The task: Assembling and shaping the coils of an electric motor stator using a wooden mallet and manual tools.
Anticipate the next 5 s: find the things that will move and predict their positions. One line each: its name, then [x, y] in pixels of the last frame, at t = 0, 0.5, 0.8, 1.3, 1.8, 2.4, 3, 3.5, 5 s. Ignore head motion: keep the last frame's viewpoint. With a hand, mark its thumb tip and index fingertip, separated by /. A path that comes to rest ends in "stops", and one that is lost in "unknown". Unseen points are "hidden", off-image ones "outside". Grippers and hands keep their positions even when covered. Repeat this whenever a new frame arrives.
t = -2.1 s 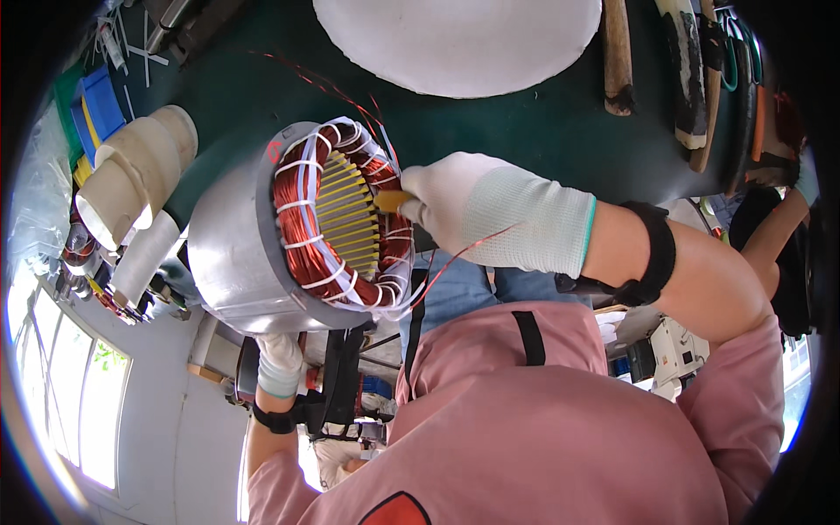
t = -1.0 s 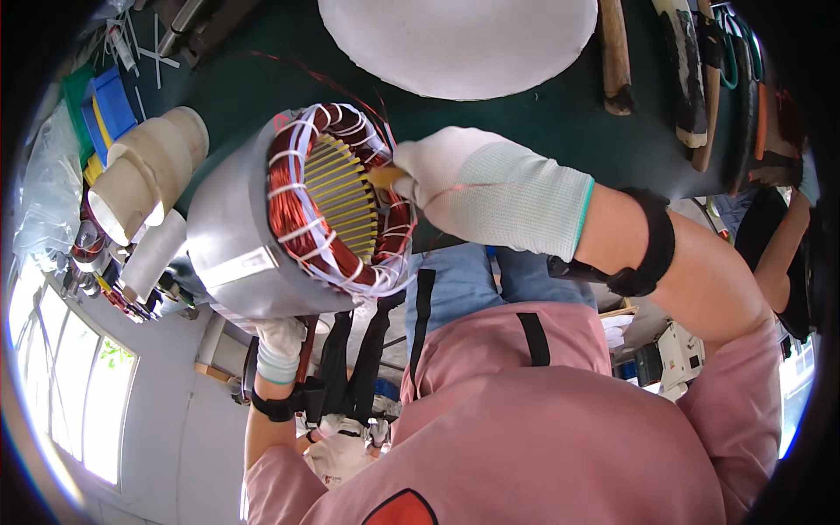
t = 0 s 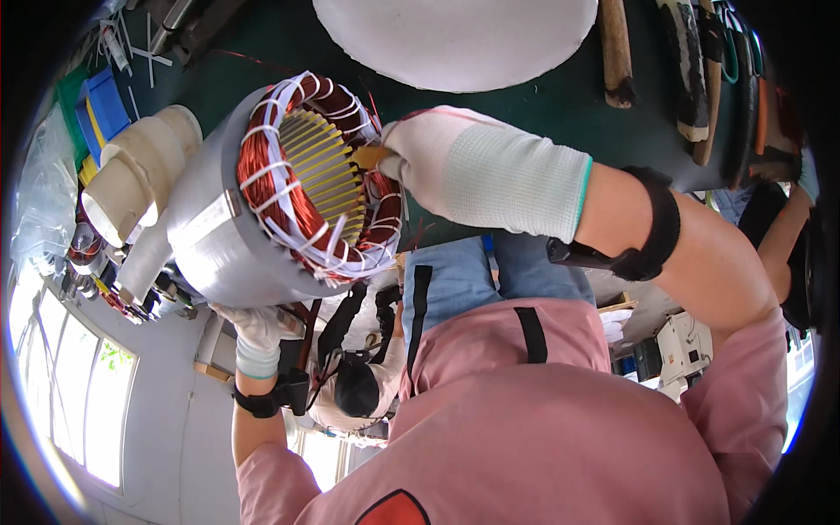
steel motor stator with copper windings: [283, 190] [277, 179] [272, 172] [262, 157] [298, 216] [303, 221] [299, 215] [290, 207] [283, 198]
flat yellow stick tool: [373, 156] [363, 143] [359, 125] [352, 118] [393, 188] [389, 199] [383, 186] [378, 174] [364, 153]
left hand: [199, 299]/[213, 261] [204, 299]/[211, 256] [198, 294]/[208, 252] [186, 280]/[184, 241] [235, 296]/[199, 270] [289, 301]/[254, 278] [279, 300]/[254, 274] [260, 298]/[240, 274] [241, 296]/[237, 267]
right hand: [394, 172]/[402, 166] [377, 158]/[390, 150] [373, 137]/[396, 126] [366, 132]/[380, 118] [406, 196]/[420, 193] [408, 210]/[423, 210] [392, 191]/[410, 193] [392, 191]/[405, 191] [406, 168]/[414, 166]

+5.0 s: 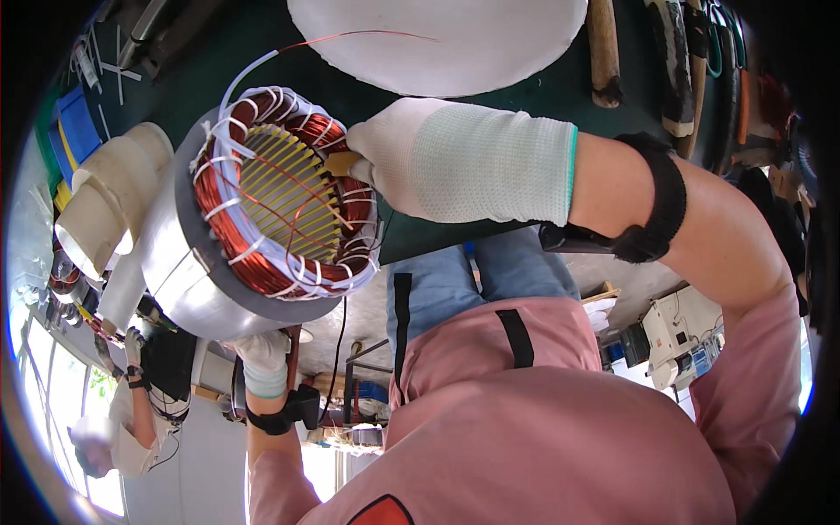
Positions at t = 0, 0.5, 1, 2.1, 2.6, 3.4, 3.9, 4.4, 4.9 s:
steel motor stator with copper windings: [260, 213] [255, 213] [249, 202] [251, 210] [254, 209] [239, 196] [236, 201] [235, 205] [231, 193]
flat yellow stick tool: [343, 163] [334, 165] [336, 153] [327, 154] [319, 155] [322, 140] [310, 141] [304, 134] [305, 122]
left hand: [225, 318]/[219, 287] [228, 319]/[214, 289] [209, 315]/[201, 280] [267, 304]/[247, 281] [273, 304]/[248, 279] [260, 293]/[227, 268] [259, 291]/[220, 267] [254, 284]/[209, 265] [248, 281]/[198, 268]
right hand: [387, 176]/[396, 173] [376, 184]/[385, 172] [386, 171]/[390, 166] [357, 173]/[380, 162] [379, 171]/[368, 151] [362, 151]/[369, 146] [340, 150]/[369, 146] [351, 156]/[356, 145] [346, 136]/[349, 130]

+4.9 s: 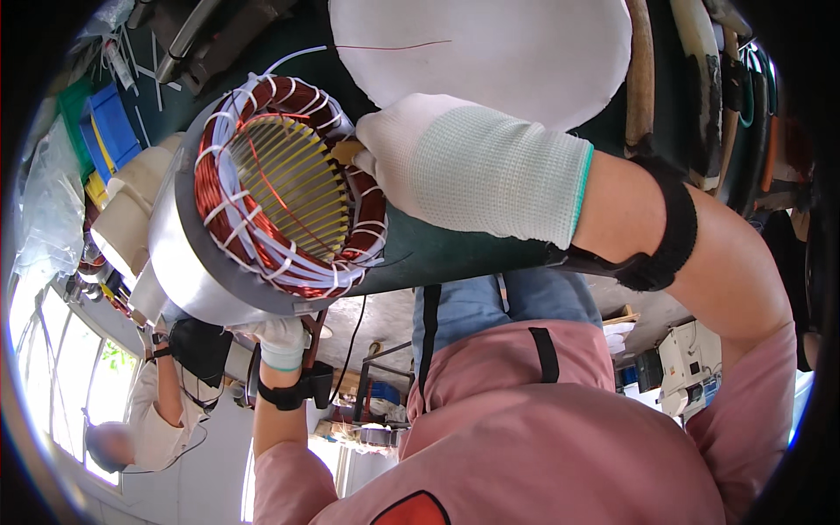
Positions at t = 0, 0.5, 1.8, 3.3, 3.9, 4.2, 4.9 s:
steel motor stator with copper windings: [266, 199] [260, 193] [310, 246] [298, 235] [291, 228] stops
flat yellow stick tool: [348, 152] [340, 148] [451, 259] [395, 233] [388, 225] [390, 224] [395, 204]
left hand: [279, 286]/[230, 268] [261, 279]/[207, 267] [279, 322]/[217, 313] [276, 334]/[257, 297] [258, 326]/[240, 287] [252, 327]/[237, 287] [247, 330]/[232, 290]
right hand: [387, 171]/[389, 162] [389, 164]/[387, 160] [440, 251]/[438, 240] [409, 241]/[425, 243] [398, 234]/[410, 230] [398, 234]/[412, 235] [407, 211]/[427, 218]

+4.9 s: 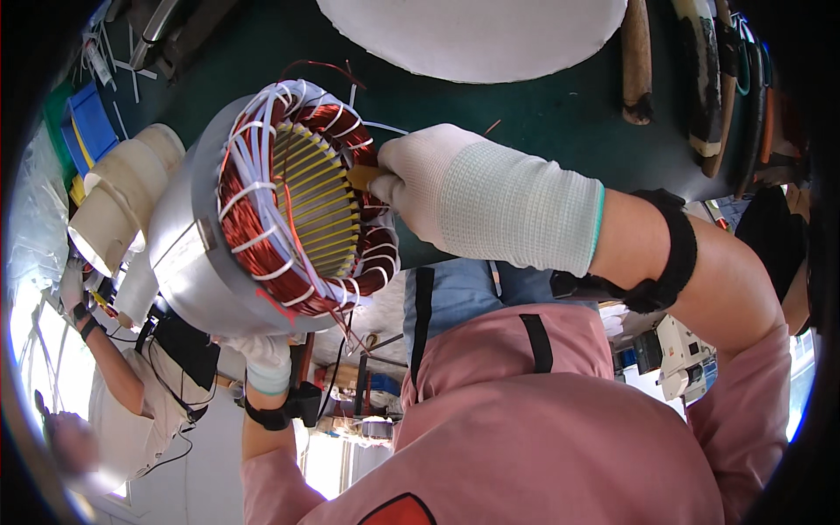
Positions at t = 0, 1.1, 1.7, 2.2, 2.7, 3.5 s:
steel motor stator with copper windings: [270, 210] [226, 139] [253, 262] [324, 281] [337, 287] [329, 434]
flat yellow stick tool: [366, 177] outside outside stops
round white-topped turntable: [471, 29] [471, 29] [471, 29] outside [423, 91] [472, 67]
left hand: [228, 321]/[214, 280] [146, 223]/[138, 186] [193, 297]/[228, 252] [270, 323]/[292, 280] [290, 331]/[309, 291] [286, 441]/[327, 408]
right hand: [385, 189]/[407, 197] [571, 17]/outside [318, 223]/[315, 215] unknown

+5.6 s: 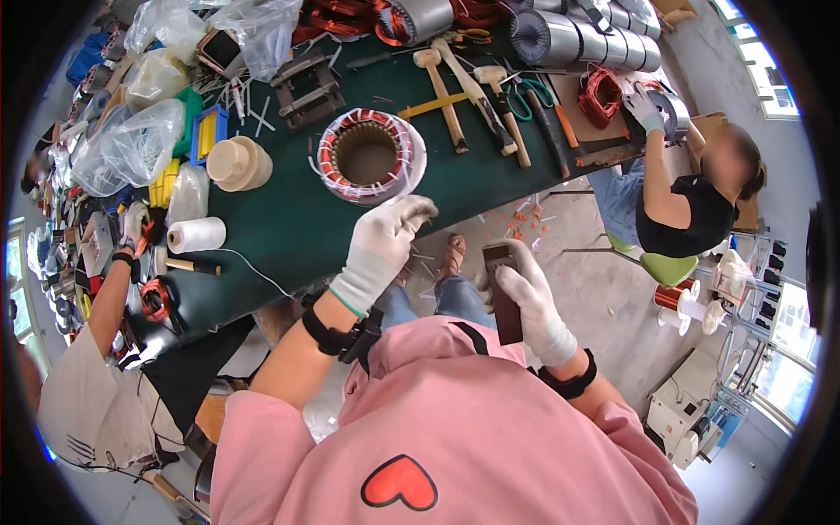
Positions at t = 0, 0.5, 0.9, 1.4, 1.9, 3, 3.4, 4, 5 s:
folded dark brown sandpaper: [504, 294] [473, 265] [499, 286] [474, 268] [483, 259] [507, 287] [469, 242] [480, 255] [481, 280]
left hand: [421, 221]/[430, 210] [431, 226]/[441, 215] [439, 227]/[447, 220] [438, 226]/[446, 219] [439, 229]/[446, 224] [436, 230]/[448, 223] [439, 229]/[449, 222] [442, 230]/[449, 222] [436, 236]/[449, 225]
right hand: [507, 268]/[498, 241] [454, 222]/[440, 239] [477, 236]/[463, 254] [457, 228]/[448, 242] [462, 242]/[467, 246] [478, 233]/[462, 260] [456, 240]/[464, 241] [466, 239]/[465, 244] [471, 226]/[447, 251]

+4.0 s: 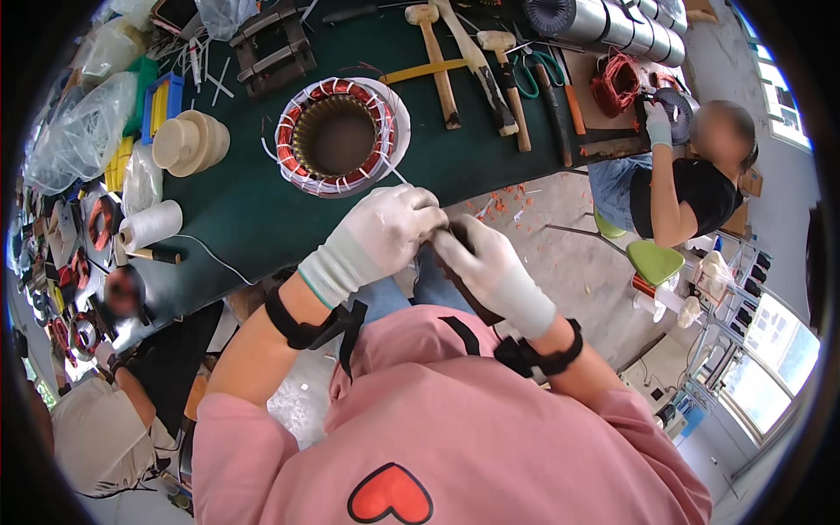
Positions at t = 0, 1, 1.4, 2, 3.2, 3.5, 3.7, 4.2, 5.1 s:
folded dark brown sandpaper: [469, 265] [470, 301] [487, 310] [474, 274] [477, 308] [492, 313] [487, 293] [480, 297] [480, 327]
left hand: [426, 233]/[436, 225] [419, 240]/[436, 230] [422, 240]/[437, 231] [423, 240]/[438, 232] [414, 243]/[432, 233] [395, 248]/[411, 241] [354, 253]/[378, 233] [272, 179]/[273, 171] [380, 247]/[399, 233]
right hand: [454, 247]/[452, 248] [462, 236]/[431, 262] [456, 259]/[447, 266] [449, 264]/[461, 260] [462, 246]/[436, 268] [473, 260]/[456, 278] [482, 244]/[461, 258] [468, 248]/[454, 255] [457, 295]/[445, 295]

